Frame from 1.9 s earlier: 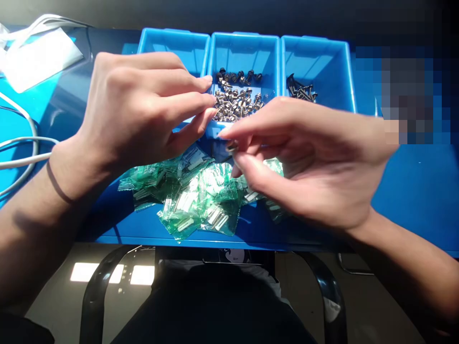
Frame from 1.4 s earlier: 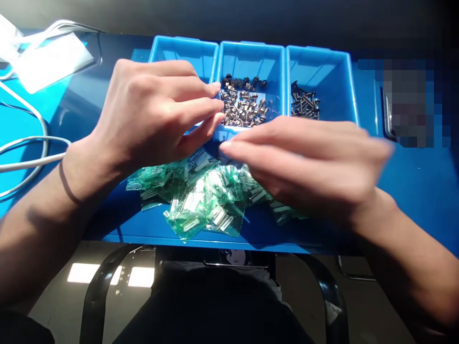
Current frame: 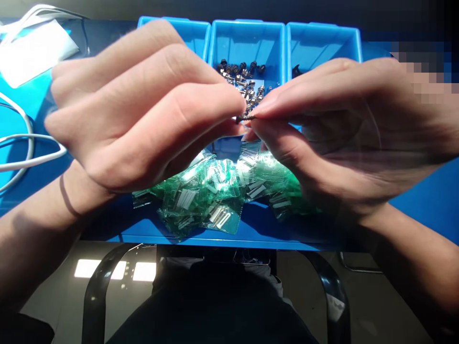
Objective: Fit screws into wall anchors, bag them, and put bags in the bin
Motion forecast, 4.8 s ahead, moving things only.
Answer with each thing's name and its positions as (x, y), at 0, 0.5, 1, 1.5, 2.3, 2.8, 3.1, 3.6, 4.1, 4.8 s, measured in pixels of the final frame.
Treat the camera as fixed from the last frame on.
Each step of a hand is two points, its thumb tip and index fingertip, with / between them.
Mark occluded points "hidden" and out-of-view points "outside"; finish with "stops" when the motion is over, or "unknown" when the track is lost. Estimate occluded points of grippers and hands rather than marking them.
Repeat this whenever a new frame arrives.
black screw: (245, 118) (243, 128) (240, 125) (244, 123) (249, 121) (247, 123) (245, 122) (245, 117) (242, 123) hidden
left hand: (209, 192)/(244, 90) (204, 196)/(240, 104) (201, 196)/(231, 119) (187, 188)/(216, 110) (206, 203)/(232, 127) (208, 204)/(234, 131) (209, 204)/(238, 121) (222, 146)/(240, 105) (224, 135)/(242, 103) (216, 129)/(218, 114)
right hand: (268, 133)/(240, 107) (260, 148)/(243, 121) (253, 138)/(242, 118) (213, 204)/(222, 107) (253, 159)/(246, 117) (258, 144)/(250, 110) (263, 125)/(250, 104) (226, 149)/(236, 66) (265, 125)/(254, 117) (297, 79)/(284, 71)

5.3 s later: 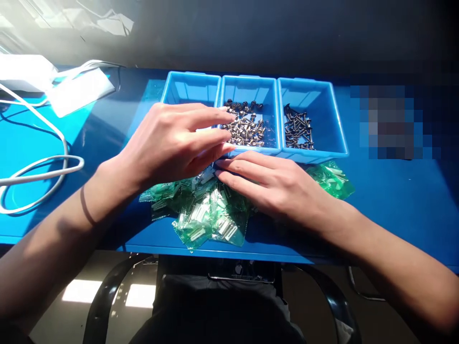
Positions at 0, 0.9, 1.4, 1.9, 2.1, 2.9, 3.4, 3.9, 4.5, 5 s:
black screw: hidden (195, 210) (199, 208) (206, 210) hidden hidden hidden hidden hidden hidden
pile of green bags of wall anchors: (186, 205) (159, 187) (155, 182) (189, 204) stops
left hand: (223, 150)/(230, 139) (161, 210)/(180, 192) (179, 230)/(201, 220) (186, 224)/(208, 217) (185, 226)/(206, 212) (215, 198)/(206, 198) (241, 178)/(233, 183) (164, 218)/(165, 170) (200, 185)/(215, 147) (221, 156)/(239, 134)
right hand: (237, 185)/(221, 174) (228, 195)/(205, 189) (233, 190)/(218, 184) (237, 190)/(222, 182) (240, 189)/(227, 184) (246, 181)/(240, 180) (252, 214)/(240, 206) (251, 177)/(246, 172) (262, 160)/(256, 146) (265, 160)/(265, 149)

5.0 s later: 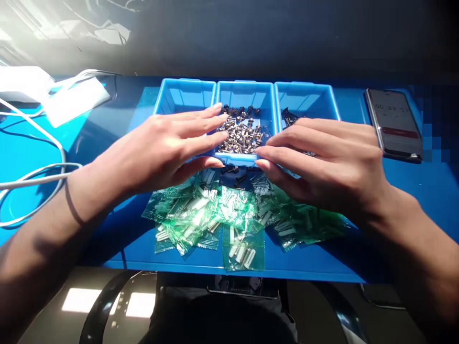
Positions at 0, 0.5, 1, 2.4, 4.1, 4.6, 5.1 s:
black screw: hidden hidden hidden (230, 176) (242, 170) (238, 173) (317, 88)
left hand: (216, 164)/(234, 141) (212, 166)/(228, 146) (213, 165)/(229, 147) (213, 166)/(231, 148) (230, 181)/(236, 160) (232, 183)/(234, 164) (210, 148)/(210, 145)
right hand: (262, 167)/(262, 155) (266, 164)/(263, 158) (274, 168)/(267, 165) (253, 180)/(236, 186) unknown

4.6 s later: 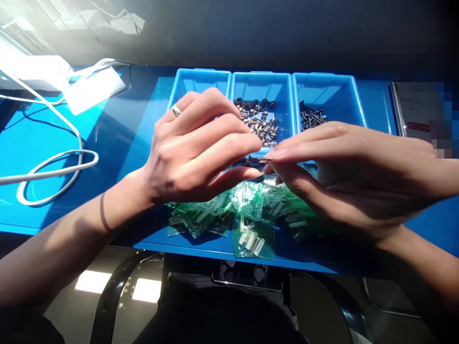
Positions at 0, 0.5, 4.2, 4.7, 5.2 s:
black screw: (258, 160) (347, 74) hidden hidden hidden
left hand: (251, 170)/(253, 151) (227, 136)/(229, 132) (264, 193)/(255, 115) (224, 162)/(241, 151) (220, 152)/(225, 148)
right hand: (250, 192)/(243, 160) (371, 84)/(365, 70) unknown

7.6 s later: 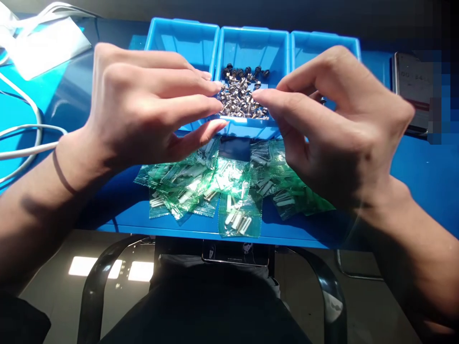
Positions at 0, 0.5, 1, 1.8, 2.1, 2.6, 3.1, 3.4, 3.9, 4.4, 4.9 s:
black screw: hidden hidden (261, 104) (247, 127) (250, 125) (252, 118) (374, 1) hidden hidden hidden hidden
left hand: (212, 151)/(223, 111) (209, 129)/(227, 108) (230, 137)/(250, 113) (229, 137)/(243, 109) (223, 135)/(238, 113) (236, 135)/(248, 102) (210, 107)/(214, 98) (207, 106)/(210, 100) (213, 110)/(210, 102) (210, 108)/(212, 103) (215, 106)/(213, 105)
right hand: (269, 89)/(252, 108) (289, 116)/(290, 61) (281, 106)/(271, 107) (272, 127)/(260, 129) (272, 132)/(265, 120) (274, 136)/(278, 110) (375, 30)/(368, 19) (308, 100)/(296, 78) (243, 155)/(220, 148) (245, 153)/(226, 152) (246, 156)/(225, 161)

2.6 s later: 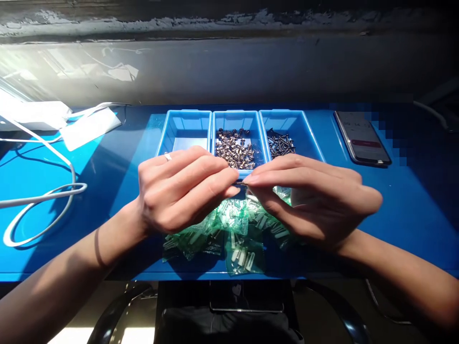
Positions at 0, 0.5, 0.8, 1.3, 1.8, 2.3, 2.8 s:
black screw: (240, 182) (294, 118) hidden hidden hidden hidden hidden
left hand: (232, 189)/(237, 173) (212, 170)/(215, 167) (209, 168)/(212, 167) (214, 170)/(212, 168) (212, 170)/(213, 168) (216, 170)/(214, 170) (213, 184)/(220, 174)
right hand: (256, 192)/(253, 182) (300, 129)/(295, 125) (273, 167)/(261, 160) (240, 198)/(221, 193) (241, 196)/(226, 195) (240, 204)/(226, 207) (260, 202)/(238, 200)

